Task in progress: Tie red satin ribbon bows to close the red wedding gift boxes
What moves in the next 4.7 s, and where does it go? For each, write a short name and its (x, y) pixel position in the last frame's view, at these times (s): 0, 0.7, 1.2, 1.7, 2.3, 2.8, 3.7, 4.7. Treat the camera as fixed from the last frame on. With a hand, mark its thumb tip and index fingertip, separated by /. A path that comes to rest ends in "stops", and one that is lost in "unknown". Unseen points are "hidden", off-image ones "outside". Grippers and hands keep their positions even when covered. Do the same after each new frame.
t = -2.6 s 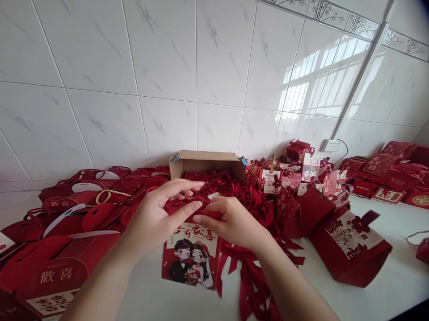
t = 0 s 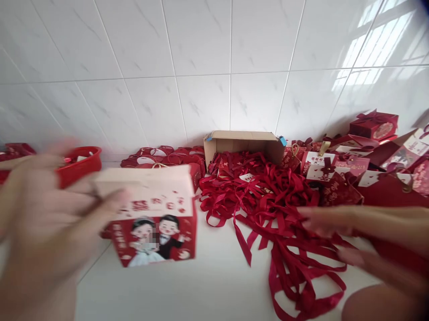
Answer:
cream-topped bride and groom gift box: (153, 218) (220, 216) (213, 221) stops
left hand: (153, 195)/(113, 155) (211, 199)/(211, 198) (204, 208)/(204, 208) stops

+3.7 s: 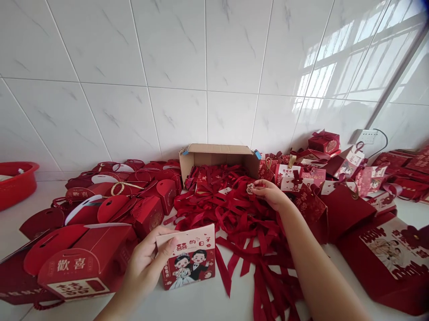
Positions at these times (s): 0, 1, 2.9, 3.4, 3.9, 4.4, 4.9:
cream-topped bride and groom gift box: (188, 257) (190, 258) (191, 259) (199, 257) (192, 268) (187, 276) (185, 271)
small red and white candy packet: (251, 188) (257, 190) hidden (218, 192) (183, 228) outside hidden
left hand: (178, 238)/(178, 240) (178, 240)/(178, 241) (179, 240)/(179, 240) (188, 240)/(191, 238) (181, 234)/(183, 227) outside (75, 263)/(86, 244)

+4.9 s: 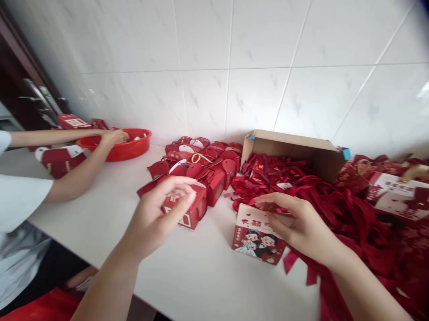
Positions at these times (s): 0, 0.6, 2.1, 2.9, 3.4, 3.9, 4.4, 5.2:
cream-topped bride and groom gift box: (259, 235) (260, 234) (247, 224) (247, 224) (246, 224) (247, 224) (259, 221) (271, 220)
gold handle strap: hidden hidden hidden hidden hidden (340, 188) (353, 226) outside
left hand: (195, 193)/(195, 184) (256, 212)/(253, 198) (248, 205)/(243, 207) (248, 206)/(243, 209) (247, 206)/(243, 208) (249, 206)/(244, 209) (257, 193)/(246, 168) (346, 214)/(391, 217)
right hand: (269, 217)/(256, 204) (276, 215)/(275, 221) (324, 223)/(318, 223) (323, 223)/(315, 218) (317, 204)/(313, 203) (354, 170)/(353, 171) (368, 201)/(365, 187) (404, 225)/(413, 218)

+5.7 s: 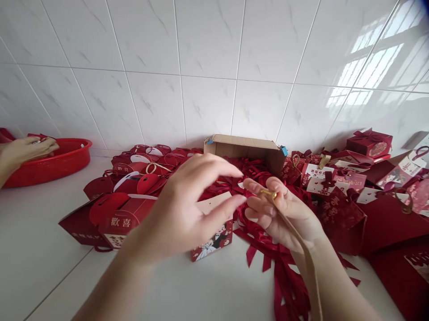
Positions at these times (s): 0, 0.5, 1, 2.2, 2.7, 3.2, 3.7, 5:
cream-topped bride and groom gift box: (213, 228) (216, 219) (226, 216) (234, 216) (244, 205) (247, 211) (250, 218) (259, 218)
gold handle strap: (305, 251) (266, 228) (245, 193) (241, 220) (236, 205) (207, 181) (221, 222) (231, 220)
left hand: (238, 196)/(241, 182) (216, 198)/(221, 190) (227, 200)/(225, 203) (234, 188)/(235, 172) (249, 203)/(231, 157) (206, 174)/(195, 179) unknown
right hand: (275, 198)/(278, 189) (266, 195)/(273, 190) (255, 182)/(257, 178) (246, 195)/(244, 197) (249, 181)/(264, 183) (246, 201)/(263, 196) (245, 228)/(260, 229) (255, 233)/(270, 231)

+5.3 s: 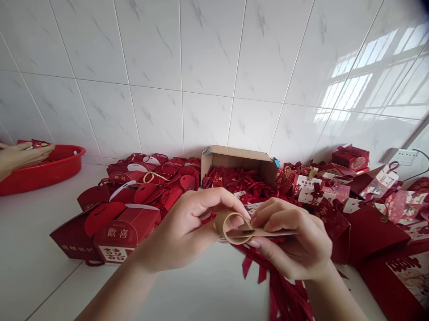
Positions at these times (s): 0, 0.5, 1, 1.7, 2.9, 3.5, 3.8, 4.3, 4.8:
cream-topped bride and groom gift box: (258, 224) (250, 218) (244, 215) (246, 218) (248, 214) (248, 214) (250, 213) (240, 238) (224, 247)
gold handle strap: (234, 226) (234, 250) (233, 263) (235, 277) (235, 273) (237, 273) (238, 259) (229, 192) (238, 192)
left hand: (243, 221)/(249, 224) (235, 235)/(252, 245) (248, 238)/(252, 225) (249, 250)/(253, 234) (248, 245)/(251, 231) (252, 248)/(247, 239) (245, 229)/(230, 240) (234, 200)/(234, 204) (239, 202)/(232, 204)
right hand: (253, 241)/(267, 239) (255, 235)/(267, 239) (254, 238)/(263, 249) (257, 243)/(267, 257) (255, 240)/(266, 251) (259, 241)/(272, 256) (254, 233)/(265, 245) (236, 211)/(244, 200) (231, 223)/(237, 212)

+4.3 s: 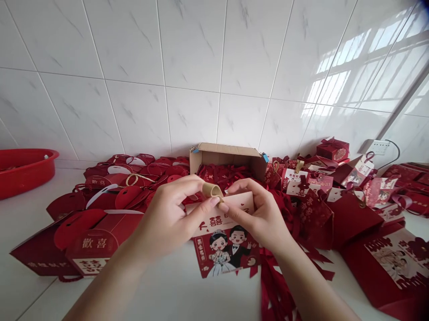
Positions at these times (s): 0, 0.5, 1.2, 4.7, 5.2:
cream-topped bride and groom gift box: (225, 239) (207, 251) (213, 261) hidden hidden
gold handle strap: (213, 192) (222, 192) (210, 209) hidden hidden
red gift box with rounded flaps and cord handles: (101, 243) (101, 243) (101, 243) (101, 243) (114, 257)
left hand: (217, 200)/(219, 205) (223, 202)/(216, 204) (219, 208)/(215, 206) (94, 221)/(86, 207) (126, 262)/(115, 235)
right hand: (220, 212)/(229, 199) (214, 225)/(222, 212) (203, 241)/(211, 225) unknown

